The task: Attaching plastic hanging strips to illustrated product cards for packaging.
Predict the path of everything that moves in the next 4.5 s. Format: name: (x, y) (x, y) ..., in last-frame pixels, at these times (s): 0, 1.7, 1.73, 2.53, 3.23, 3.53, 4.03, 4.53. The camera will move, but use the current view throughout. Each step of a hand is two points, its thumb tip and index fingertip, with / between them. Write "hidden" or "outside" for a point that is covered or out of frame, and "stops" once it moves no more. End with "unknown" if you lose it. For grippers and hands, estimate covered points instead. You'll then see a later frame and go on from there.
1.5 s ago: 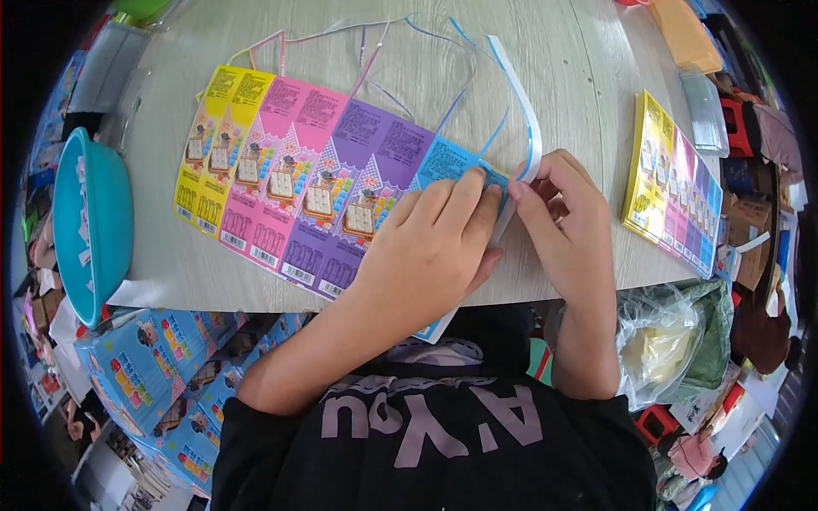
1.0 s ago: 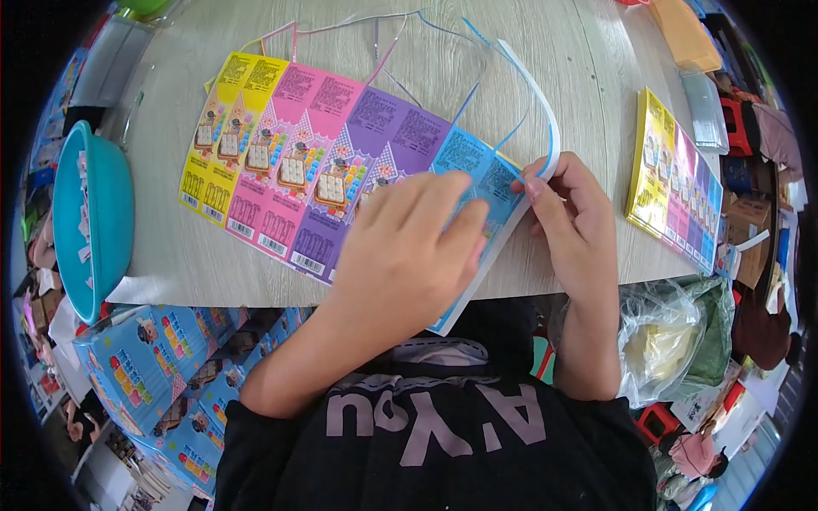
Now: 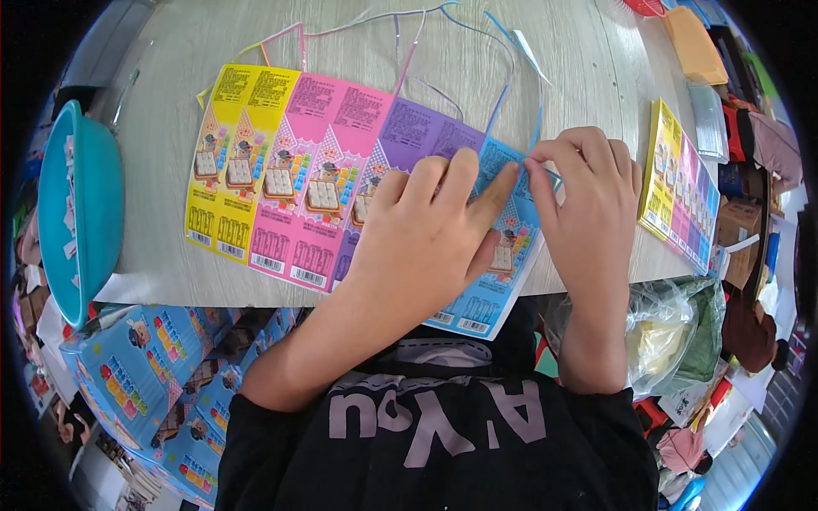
multicolored illustrated label sheet: (363, 187) (354, 191) (353, 191) (348, 174) (348, 175) (346, 175) (338, 179) (344, 191)
thin multicolored trim strips: (428, 45) (422, 49) (420, 49) (413, 31) (426, 39) (415, 39) (405, 32) (411, 27)
left hand: (480, 236)/(506, 175) (472, 237)/(483, 170) (471, 237)/(482, 171) (440, 219)/(450, 164) (442, 220)/(455, 162) (446, 222)/(451, 170) (441, 215)/(441, 172) (390, 174)/(391, 115)
right hand: (535, 167)/(543, 155) (523, 206)/(535, 198) (525, 207)/(537, 199) (553, 183)/(568, 153) (465, 139)/(474, 132) (464, 155)/(470, 142) (446, 166)/(451, 153) (460, 153)/(464, 144)

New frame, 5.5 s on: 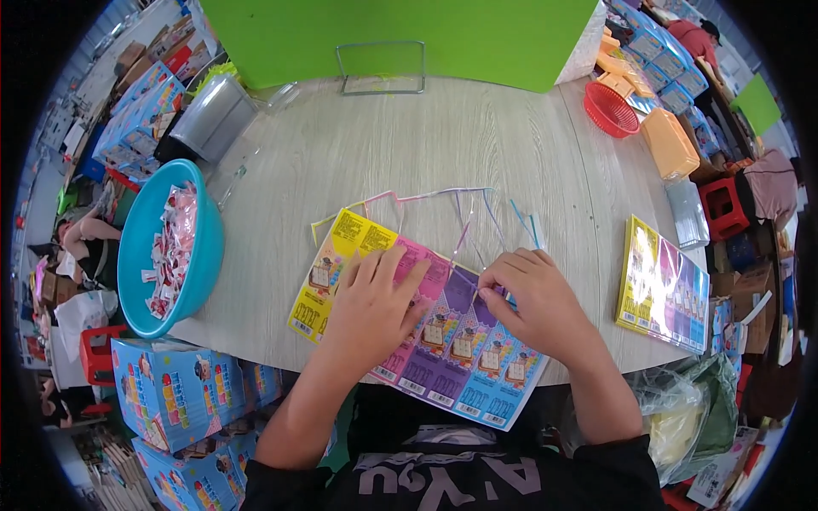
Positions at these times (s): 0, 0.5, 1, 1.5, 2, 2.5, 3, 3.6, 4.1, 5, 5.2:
multicolored illustrated label sheet: (422, 319) (424, 321) (437, 334) (435, 339) (429, 337) (426, 337) (426, 339) (423, 340) (420, 338) (427, 336) (428, 336)
thin multicolored trim strips: (460, 211) (461, 214) (448, 207) (430, 212) (427, 212) (423, 213) (422, 212) (419, 214) (420, 212) (421, 217) (424, 218)
left hand: (424, 305)/(420, 264) (425, 307)/(423, 266) (430, 326)/(428, 282) (435, 338)/(419, 289) (435, 336)/(420, 286) (431, 336)/(418, 284) (430, 335)/(422, 285) (425, 334)/(417, 280) (428, 334)/(421, 280) (429, 338)/(416, 287) (429, 340)/(418, 290)
right hand: (487, 296)/(492, 288) (480, 304)/(485, 296) (518, 269)/(516, 251) (442, 281)/(445, 270) (441, 281)/(446, 275) (438, 275)/(448, 269) (439, 274)/(447, 269) (437, 272)/(447, 265) (441, 269)/(449, 263) (455, 286)/(456, 275) (460, 280)/(462, 271)

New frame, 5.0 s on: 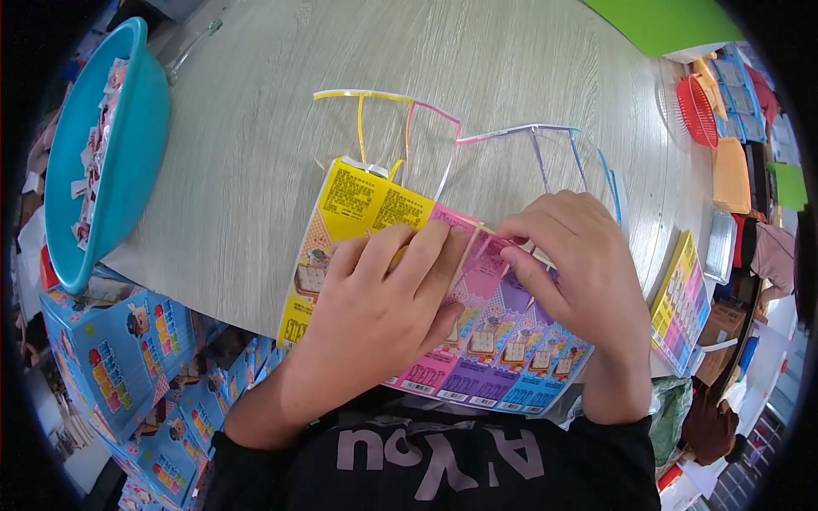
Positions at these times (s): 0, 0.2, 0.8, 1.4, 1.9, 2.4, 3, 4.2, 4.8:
multicolored illustrated label sheet: (450, 307) (452, 307) (451, 310) (450, 314) (451, 310) (444, 313) (443, 307) (433, 318) (444, 315)
thin multicolored trim strips: (486, 138) (488, 140) (488, 141) (489, 140) (493, 138) (477, 149) (483, 179) (478, 149) (472, 143)
left hand: (449, 306)/(450, 235) (449, 309)/(452, 240) (443, 297)/(453, 246) (445, 306)/(446, 247) (445, 308)/(457, 241) (439, 303)/(465, 236) (440, 302)/(472, 234) (432, 291)/(439, 238) (425, 266)/(417, 209)
right hand: (510, 254)/(517, 239) (518, 247)/(525, 235) (490, 235)/(507, 221) (465, 226)/(489, 222) (469, 221)/(492, 215) (475, 203)/(482, 208) (481, 186)/(490, 201) (460, 209)/(484, 213) (449, 200)/(472, 207)

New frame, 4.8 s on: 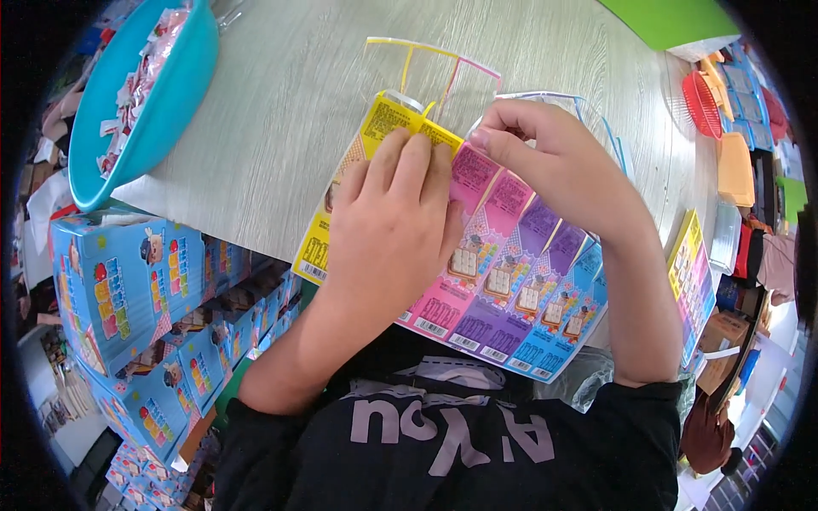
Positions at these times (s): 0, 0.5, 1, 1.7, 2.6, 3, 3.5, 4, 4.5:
multicolored illustrated label sheet: (465, 253) (467, 252) (466, 256) (474, 249) (472, 248) (471, 254) (486, 258) stops
thin multicolored trim strips: (496, 100) (494, 99) (502, 95) (500, 92) (493, 123) (488, 141) (483, 119) (477, 115) (509, 127)
left hand: (448, 206)/(445, 149) (454, 207)/(437, 144) (453, 210)/(437, 147) (419, 189)/(409, 150) (396, 152)/(386, 104) (399, 160)/(397, 143) (403, 164)/(400, 147) (400, 165)/(398, 154) (400, 169)/(393, 149)
right hand: (476, 138)/(495, 152) (476, 145)/(487, 157) (476, 144)/(492, 157) (496, 162)/(507, 165) (492, 216)/(516, 209) (525, 274)/(529, 252) (475, 78)/(478, 81) (433, 113)/(420, 117) (504, 124)/(487, 94)

